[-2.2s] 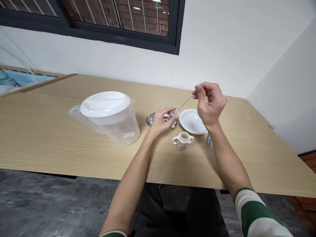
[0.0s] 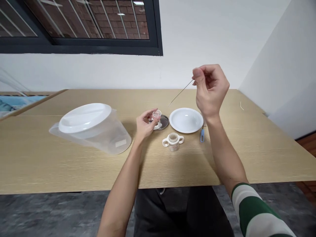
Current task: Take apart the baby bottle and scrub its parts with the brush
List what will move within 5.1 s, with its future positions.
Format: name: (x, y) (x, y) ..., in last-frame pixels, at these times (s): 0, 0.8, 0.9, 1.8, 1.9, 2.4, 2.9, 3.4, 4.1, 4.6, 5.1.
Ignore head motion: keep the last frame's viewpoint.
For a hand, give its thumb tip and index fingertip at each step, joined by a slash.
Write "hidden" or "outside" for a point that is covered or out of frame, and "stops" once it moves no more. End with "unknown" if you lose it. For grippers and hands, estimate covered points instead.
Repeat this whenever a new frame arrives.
clear silicone bottle nipple: (157, 115) (154, 116) (154, 116) (155, 117) (153, 117) hidden hidden hidden hidden (142, 122) (142, 122)
thin wire straw brush: (183, 90) (194, 86) (194, 87) (192, 89) (192, 88) (194, 88) (195, 87) (189, 98) (188, 120) stops
large bottle brush with blue handle: (203, 128) (203, 128) (203, 128) (203, 128) (203, 128) (203, 128) (203, 128) (203, 128) (203, 128) (202, 126) (208, 120)
left hand: (160, 116)/(157, 110) (157, 114)/(154, 112) (157, 114)/(154, 112) (158, 115)/(156, 114) (157, 115)/(155, 113) (150, 118)/(150, 113) (150, 121)/(151, 117) (152, 119)/(153, 117) (154, 115)/(156, 118) (171, 149)/(173, 131) (172, 149)/(174, 136)
right hand: (200, 71)/(196, 75) (205, 68)/(201, 75) (205, 69)/(200, 74) (204, 71)/(199, 74) (204, 72)/(199, 74) (208, 71)/(203, 73) (208, 70)/(203, 74) (199, 85)/(201, 89) (201, 115)/(199, 118) (200, 129)/(210, 136) (206, 125)/(208, 133)

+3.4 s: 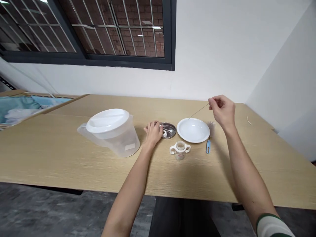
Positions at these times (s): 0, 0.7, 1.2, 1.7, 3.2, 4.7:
thin wire straw brush: (199, 110) (196, 129) stops
baby bottle with white handles: (180, 150) (180, 150) (180, 149) (180, 149) (174, 144) (175, 136)
large bottle brush with blue handle: (210, 137) (210, 137) (209, 136) (215, 131) (204, 137) (214, 129)
left hand: (162, 126)/(162, 124) (164, 123)/(166, 126) (178, 156)/(181, 139) (179, 157)/(181, 144) (172, 151)/(175, 142) (182, 135)/(181, 131)
right hand: (209, 98)/(210, 102) (208, 126)/(205, 129) (207, 140)/(216, 148) (213, 136)/(215, 144) (213, 136)/(213, 139) (220, 130)/(219, 135)

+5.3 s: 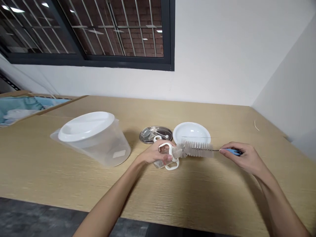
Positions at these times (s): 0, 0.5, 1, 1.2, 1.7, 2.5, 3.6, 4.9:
baby bottle with white handles: (167, 156) (165, 158) (168, 158) (168, 158) (168, 157) (170, 162) (167, 160) (165, 159)
large bottle brush with blue handle: (206, 150) (203, 158) (202, 159) (201, 160) (205, 158) (204, 164) (204, 162) (206, 159)
left hand: (172, 161)/(175, 150) (170, 164)/(171, 157) (172, 167)/(176, 157) (171, 167)/(177, 155) (174, 167)/(177, 157) (173, 172)/(177, 163) (173, 171)/(177, 162) (171, 168)/(173, 160)
right hand: (220, 151)/(221, 152) (217, 159)/(216, 159) (213, 159)/(213, 165) (211, 159)/(217, 169) (215, 160)/(216, 159) (214, 163)/(221, 173) (214, 161)/(216, 164) (219, 160)/(218, 161)

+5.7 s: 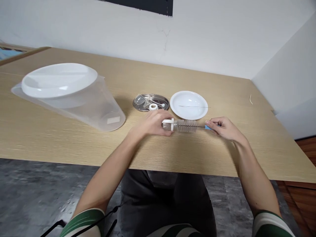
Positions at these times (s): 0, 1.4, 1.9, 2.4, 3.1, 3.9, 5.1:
baby bottle with white handles: (167, 124) (162, 123) (160, 122) (162, 122) (163, 123) (158, 124) (155, 122)
right hand: (206, 122)/(215, 133) (211, 124)/(208, 123) (213, 122)/(213, 120) (210, 124)/(208, 125) (205, 124)/(202, 126) (210, 124)/(206, 123) (208, 126)/(204, 124)

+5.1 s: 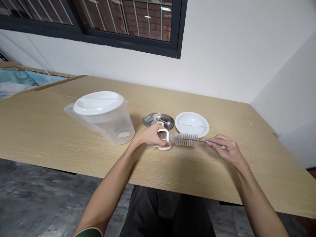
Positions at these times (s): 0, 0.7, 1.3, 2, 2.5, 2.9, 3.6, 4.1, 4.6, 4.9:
baby bottle with white handles: (162, 138) (169, 140) (166, 139) (164, 125) (183, 117) (186, 119) (189, 116) (169, 142) (172, 146) (172, 144)
large bottle brush with blue handle: (197, 140) (196, 142) (197, 141) (230, 116) (227, 121) (225, 122) (217, 124) (213, 124) (214, 131) (215, 134)
left hand: (168, 145)/(165, 142) (173, 147)/(174, 139) (171, 147)/(173, 140) (171, 127)/(168, 118) (181, 122)/(188, 117) (183, 121)/(191, 120) (196, 126)/(190, 109) (176, 150)/(168, 132) (178, 153)/(171, 137) (177, 151)/(171, 136)
right hand: (210, 144)/(206, 143) (205, 140)/(208, 151) (210, 142)/(208, 145) (239, 124)/(228, 130) (235, 126)/(227, 131) (232, 125)/(225, 131) (225, 127)/(220, 132) (219, 129)/(217, 130) (215, 137)/(217, 140) (211, 137)/(219, 143)

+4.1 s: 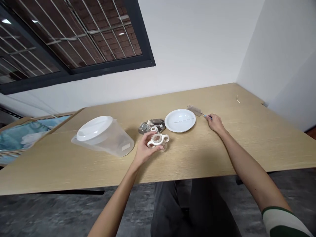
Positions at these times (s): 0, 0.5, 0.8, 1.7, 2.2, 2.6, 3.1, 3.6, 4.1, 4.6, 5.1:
large bottle brush with blue handle: (200, 114) (202, 120) (202, 123) stops
left hand: (164, 147)/(156, 134) (168, 148)/(161, 137) (168, 147)/(161, 136) (134, 129)/(140, 136) (137, 110)/(145, 117) (146, 119)/(144, 117) (144, 120)/(146, 120) (143, 120)/(145, 124) (146, 121)/(147, 125) (150, 123)/(151, 124) (149, 123)/(150, 123)
right hand: (206, 116)/(206, 118) (204, 125)/(207, 127) (200, 125)/(208, 129) (210, 116)/(210, 120) (209, 114)/(210, 120) (212, 114)/(211, 115) (209, 116)/(210, 117) (209, 116)/(209, 118) (208, 117)/(209, 118) stops

